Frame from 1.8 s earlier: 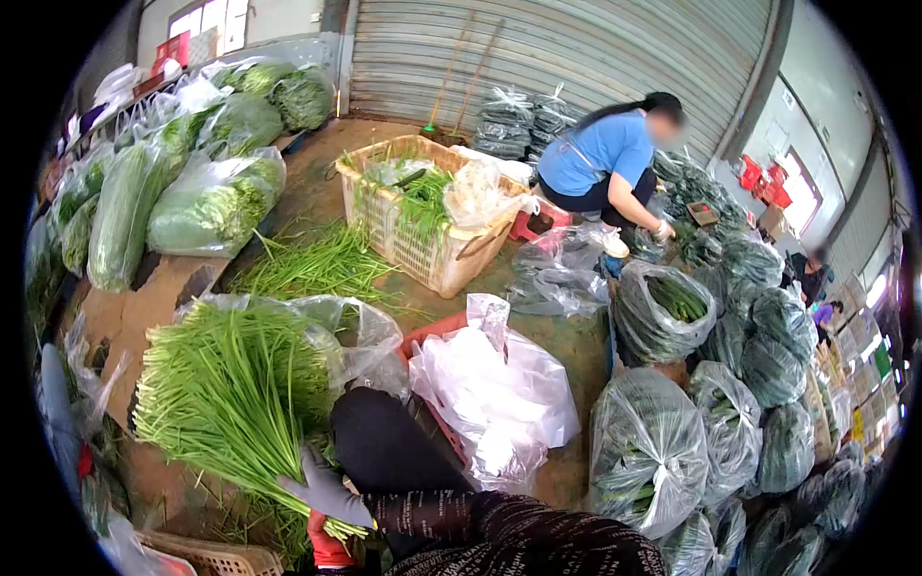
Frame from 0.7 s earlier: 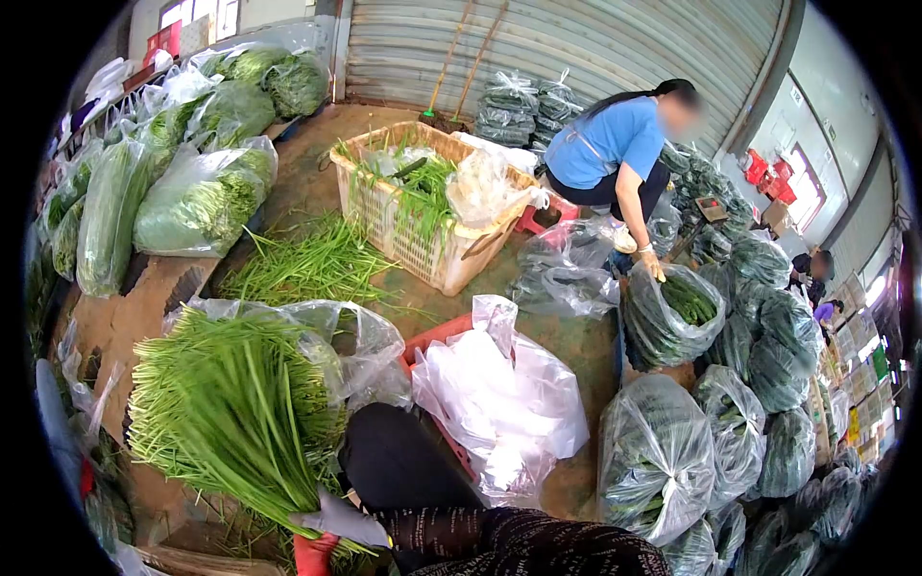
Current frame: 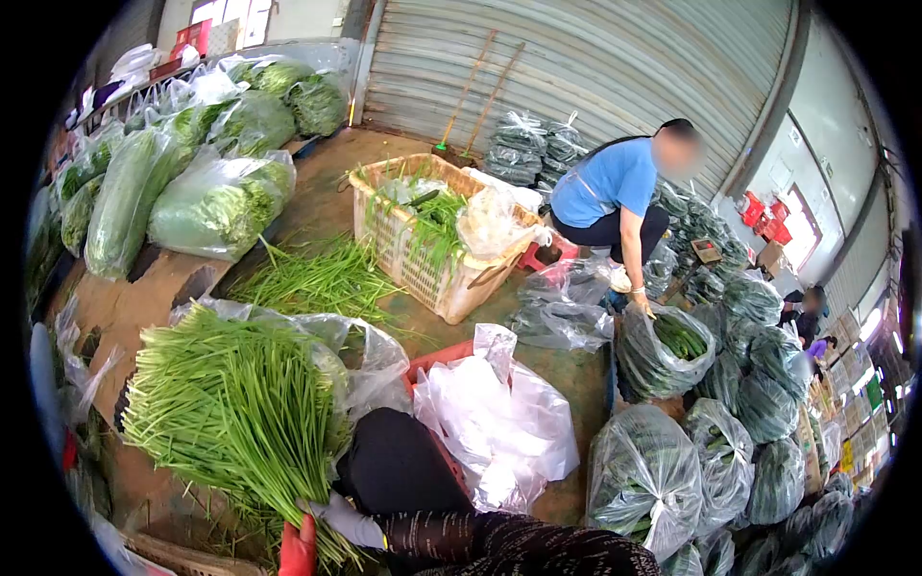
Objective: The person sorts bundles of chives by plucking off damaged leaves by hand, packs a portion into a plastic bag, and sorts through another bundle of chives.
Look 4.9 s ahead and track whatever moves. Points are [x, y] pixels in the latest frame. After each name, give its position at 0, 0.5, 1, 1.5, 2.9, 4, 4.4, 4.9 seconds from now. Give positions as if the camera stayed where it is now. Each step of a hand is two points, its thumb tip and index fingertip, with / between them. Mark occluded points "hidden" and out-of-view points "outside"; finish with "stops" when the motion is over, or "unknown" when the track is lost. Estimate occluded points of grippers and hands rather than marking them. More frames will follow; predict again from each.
bunch of green chives: [262, 432] [282, 443] [255, 462] [267, 461] [254, 458] [244, 468] [243, 463] [252, 470]
left hand: [308, 521]/[303, 513] [301, 510]/[305, 504] [322, 518]/[308, 502] [320, 527]/[313, 509] [308, 535]/[324, 526] [322, 541]/[324, 535] [325, 534]/[325, 525] [341, 532]/[328, 518]
right hand: [299, 499]/[310, 493] [323, 492]/[321, 481] [313, 488]/[308, 483] [303, 498]/[308, 489] [297, 516]/[303, 487] [302, 522]/[299, 481] [292, 488]/[296, 443] [298, 428]/[285, 408]

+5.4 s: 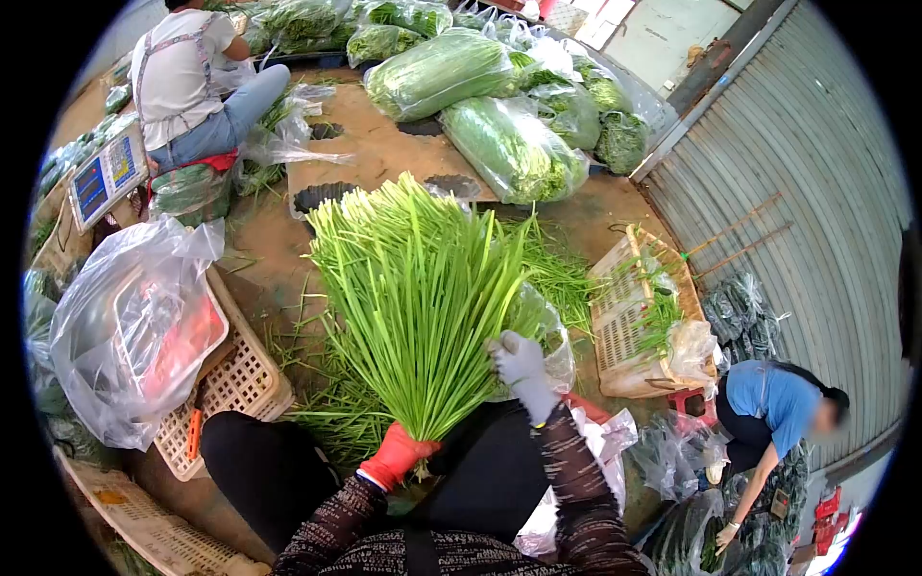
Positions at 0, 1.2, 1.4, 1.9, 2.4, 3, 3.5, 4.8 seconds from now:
bunch of green chives: [422, 338] [440, 344] [440, 341] [445, 348] stops
left hand: [438, 447]/[437, 425] [435, 435]/[439, 417] [440, 438]/[439, 418] [438, 438]/[442, 417] [433, 436]/[429, 409] [426, 431]/[427, 411] [431, 431]/[428, 409] [423, 426]/[421, 393]
right hand: [485, 342]/[497, 352] [538, 305]/[549, 311] [515, 331]/[522, 328] [525, 297]/[528, 297] [525, 324]/[529, 329] [573, 245]/[573, 245] [487, 296]/[487, 301] [486, 320]/[490, 314]

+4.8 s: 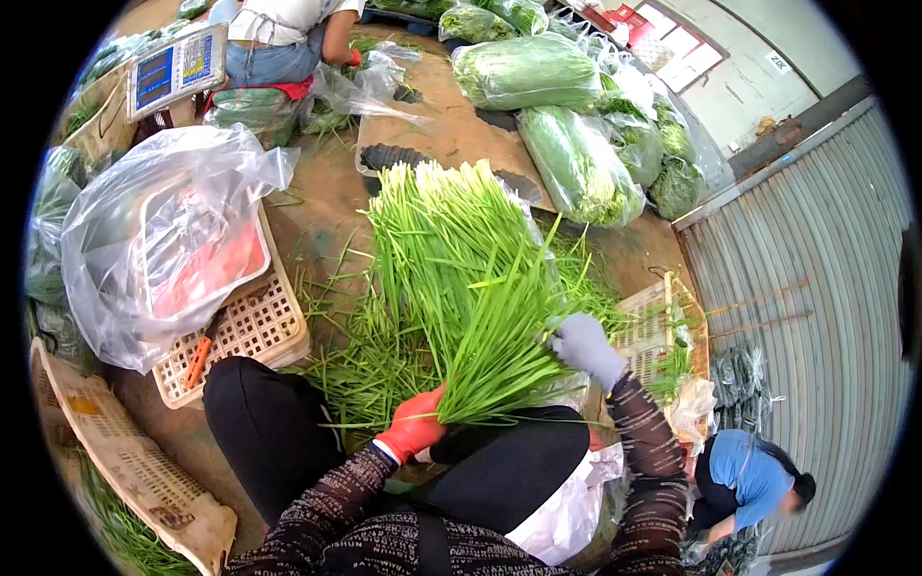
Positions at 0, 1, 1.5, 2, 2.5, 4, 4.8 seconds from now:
bunch of green chives: [497, 346] [495, 340] [472, 333] [482, 323] [481, 327] [481, 334] [489, 329]
left hand: [452, 414]/[460, 381] [451, 412]/[457, 381] [454, 425]/[454, 406] [461, 428]/[465, 408] [459, 430]/[462, 414] [454, 437]/[462, 415] [452, 434]/[462, 425]
right hand: [545, 328]/[548, 323] [552, 259]/[547, 263] [583, 269]/[574, 252] [552, 289]/[554, 293] [597, 301]/[604, 297] [551, 297]/[559, 315] [605, 330]/[603, 327]

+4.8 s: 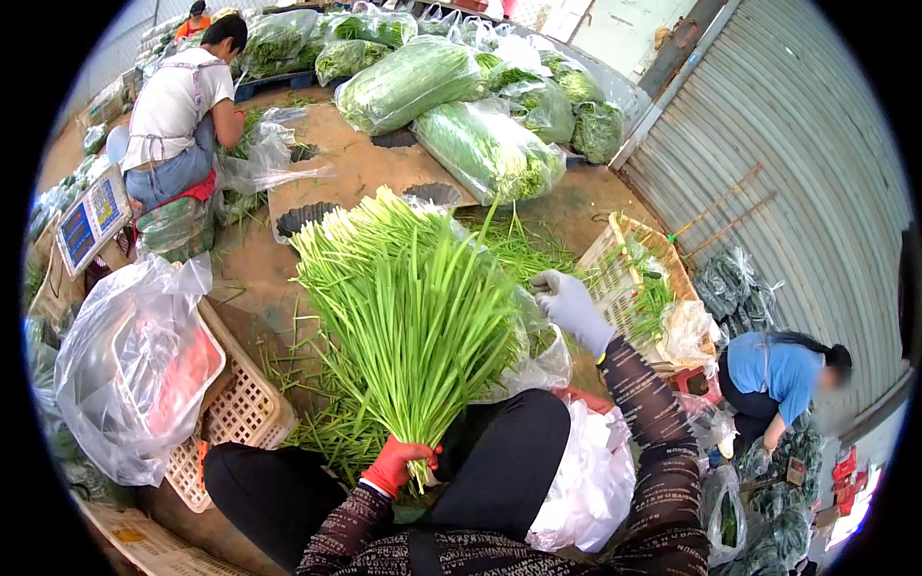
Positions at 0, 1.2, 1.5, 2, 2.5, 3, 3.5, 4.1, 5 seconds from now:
bunch of green chives: [425, 346] [418, 346] [412, 338] [397, 336] [403, 335] [407, 337] [404, 334] [402, 336] [413, 338]
right hand: [535, 304]/[534, 300] [551, 264]/[554, 270] [506, 376]/[501, 357] [443, 341]/[449, 358] [501, 300]/[491, 300] [465, 296]/[471, 314] [505, 312]/[503, 314] [450, 341]/[466, 347] [502, 322]/[492, 303]

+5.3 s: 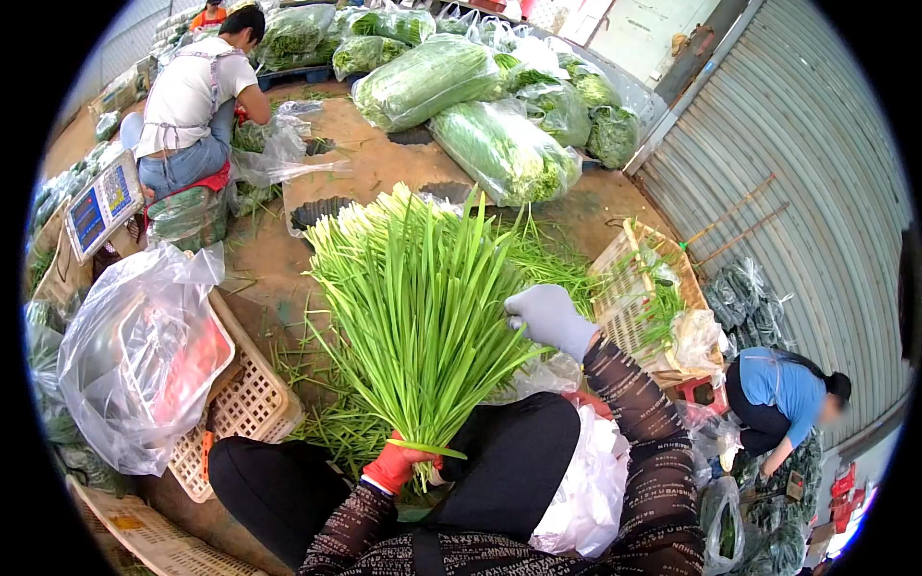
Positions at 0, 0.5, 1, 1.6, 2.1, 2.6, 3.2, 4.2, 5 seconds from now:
bunch of green chives: [428, 338] [414, 346] [398, 348] [409, 338] [419, 333] [420, 339] [425, 337] [422, 335] [431, 336]
left hand: [436, 455]/[441, 443] [405, 439]/[428, 435] [396, 453]/[425, 432] [404, 460]/[433, 442] [416, 475]/[439, 458] [417, 479]/[437, 466] [418, 477]/[437, 464] [426, 475]/[439, 461] [429, 477]/[440, 460]
right hand: [513, 326]/[510, 318] [531, 333]/[515, 323] [496, 315]/[485, 297] [468, 285]/[465, 302] [466, 237]/[454, 227] [447, 295]/[459, 304] [493, 305]/[490, 303] [526, 229]/[522, 216] [547, 237]/[539, 224]

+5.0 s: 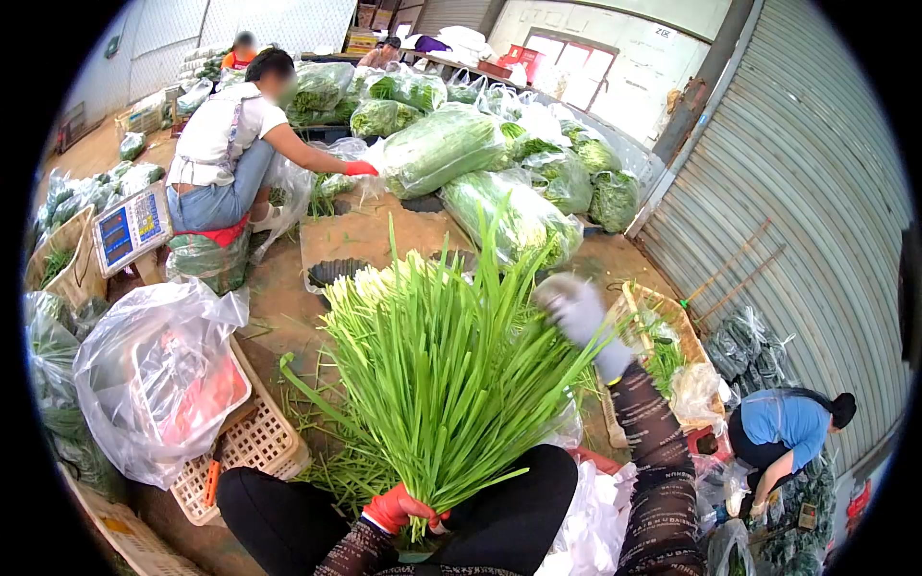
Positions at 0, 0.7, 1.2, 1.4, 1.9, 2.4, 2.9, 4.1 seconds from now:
bunch of green chives: [439, 392] [392, 384] [439, 392] [440, 386] [438, 365] [95, 330] [173, 406] [173, 406]
large clear plastic bag: [158, 377] [158, 377] [158, 377] [158, 377] [158, 377] [158, 377] [132, 363] [146, 405]
left hand: [433, 518]/[444, 503] [405, 477]/[423, 462] [402, 469]/[398, 425] [412, 473]/[416, 431] [373, 459]/[341, 403] [158, 397]/[132, 369] [76, 410]/[62, 359] outside
right hand: [544, 303]/[538, 292] [465, 473]/[459, 454] [433, 439]/[402, 433] [436, 441]/[407, 435] [397, 431]/[374, 418] [137, 395]/[124, 346] [168, 355]/[155, 328] [481, 490]/[484, 495]

